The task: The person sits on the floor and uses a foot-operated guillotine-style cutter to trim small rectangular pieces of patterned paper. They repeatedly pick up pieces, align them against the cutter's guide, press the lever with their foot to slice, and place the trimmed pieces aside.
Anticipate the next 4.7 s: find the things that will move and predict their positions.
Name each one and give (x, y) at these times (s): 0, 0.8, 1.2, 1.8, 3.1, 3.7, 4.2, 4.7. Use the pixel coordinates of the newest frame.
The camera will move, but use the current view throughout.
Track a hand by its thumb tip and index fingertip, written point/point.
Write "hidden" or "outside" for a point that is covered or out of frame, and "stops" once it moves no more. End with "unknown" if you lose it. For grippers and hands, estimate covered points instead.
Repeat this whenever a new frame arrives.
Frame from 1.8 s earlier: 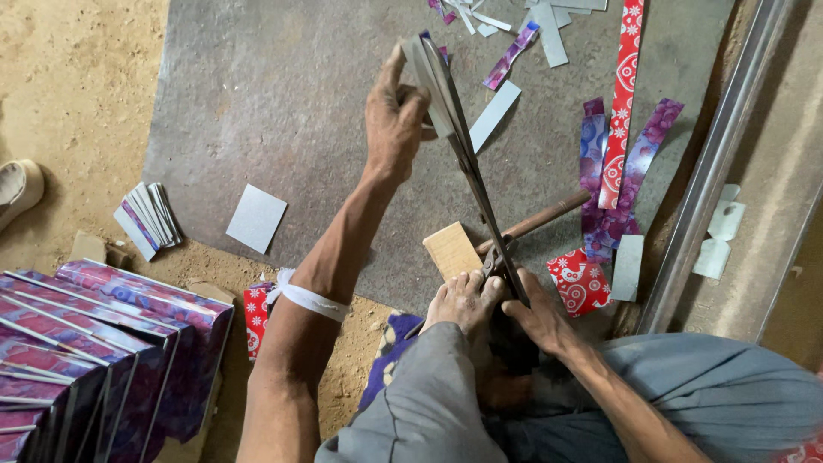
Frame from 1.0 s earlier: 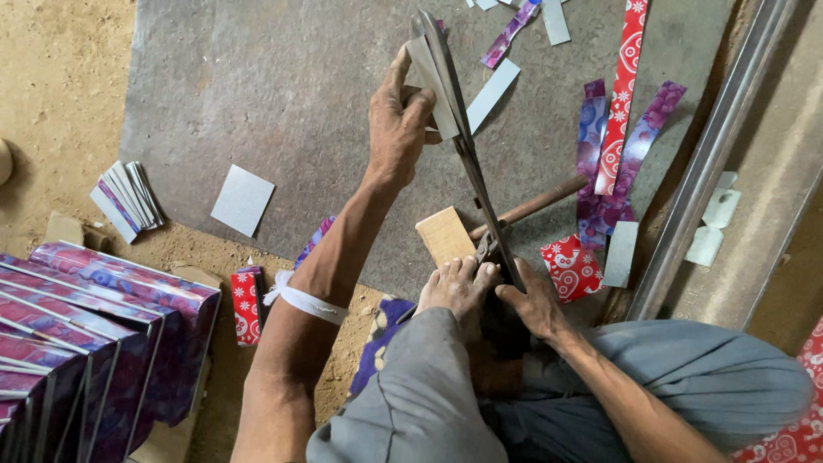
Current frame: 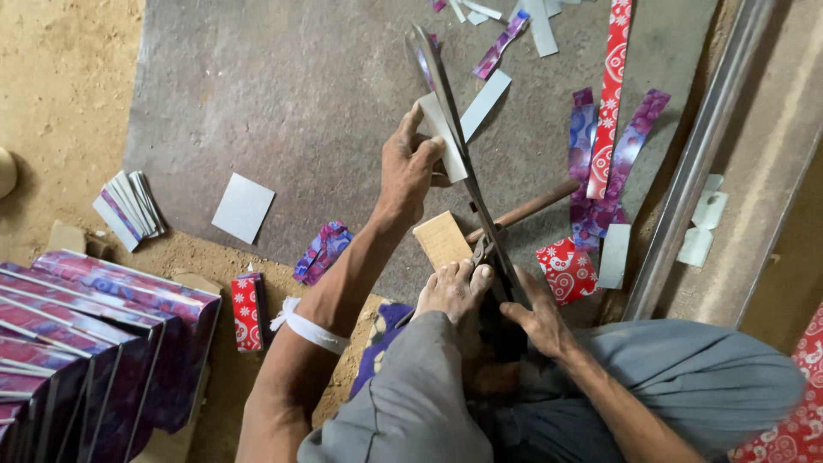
grey rectangular card template: (444, 136) (361, 198) (343, 216) (318, 242) (491, 224) (491, 231) (480, 224) (484, 222)
short purple patterned strip with white back: (485, 104) (485, 104) (482, 105) hidden (512, 218) (500, 227) (487, 226) (491, 225)
left hand: (438, 145)/(421, 104) (358, 203)/(363, 183) (326, 257)/(320, 247) (315, 252)/(311, 239) (486, 223)/(482, 209) (483, 228)/(483, 211) (474, 223)/(480, 202) (478, 232)/(480, 198)
right hand: (498, 300)/(503, 262) (509, 257)/(515, 234) (510, 148)/(495, 123) (493, 104)/(494, 97) (517, 258)/(526, 232) (506, 270)/(508, 240) (500, 290)/(510, 247) (494, 283)/(510, 251)

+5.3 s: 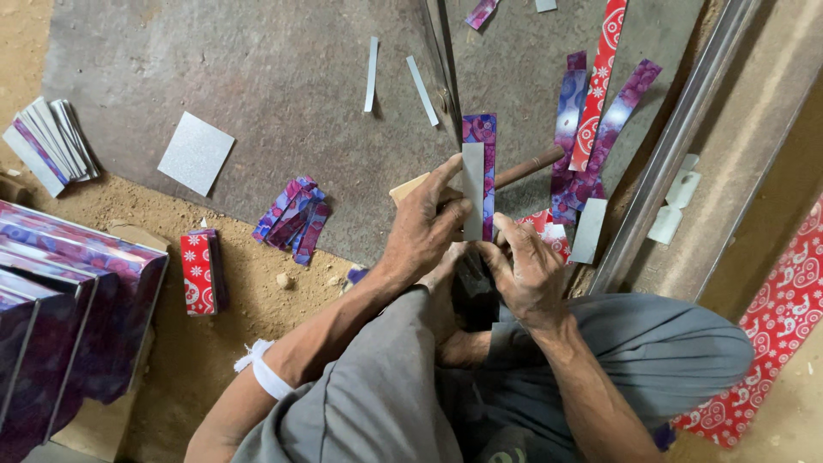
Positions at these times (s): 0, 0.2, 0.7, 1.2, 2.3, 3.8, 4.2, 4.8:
large metal shears: (454, 105) (454, 105) (451, 122) (451, 127) (447, 119) (450, 142) (452, 144) (445, 121)
grey rectangular card template: (473, 190) (415, 59) outside (399, 2) (412, 43) (427, 94) (435, 121) (361, 53)
short purple patterned strip with white back: (487, 177) (429, 35) outside outside outside (414, 40) (421, 69) (400, 37)
left hand: (462, 201)/(456, 150) (403, 86)/(389, 20) outside (397, 26)/outside (409, 64)/(388, 3) (423, 110)/(409, 60) (431, 137)/(426, 90) (333, 51)/(367, 35)
right hand: (482, 247)/(498, 217) (481, 248)/(499, 216) (475, 263)/(481, 231) (474, 269)/(483, 234) (473, 273)/(478, 237) (478, 259)/(476, 246) (469, 263)/(472, 225) (475, 269)/(477, 226)

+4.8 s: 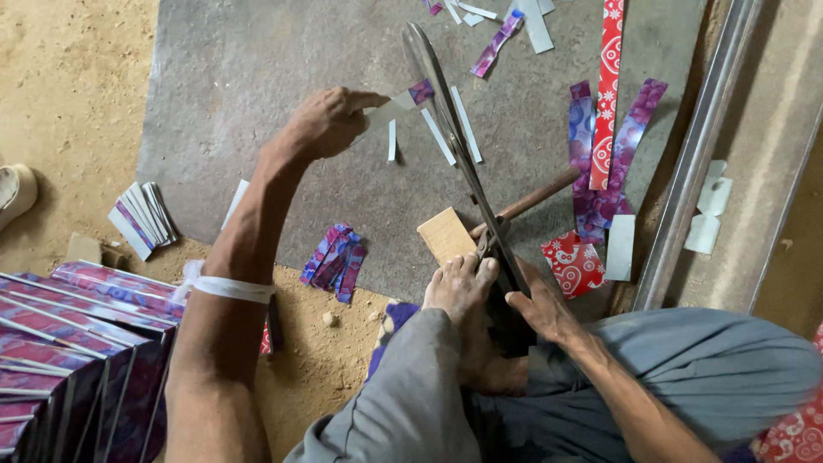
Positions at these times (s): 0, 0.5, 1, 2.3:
grey rectangular card template: (382, 114) (406, 122) (405, 121) (325, 252)
short purple patterned strip with white back: (414, 96) hidden hidden (338, 251)
left hand: (358, 116)/(386, 99) (381, 120)/(411, 106) (384, 118)/(411, 107) (336, 260)/(319, 250)
right hand: (508, 296)/(506, 254) (516, 307)/(514, 268) (502, 290)/(502, 270) (606, 215)/(630, 212)

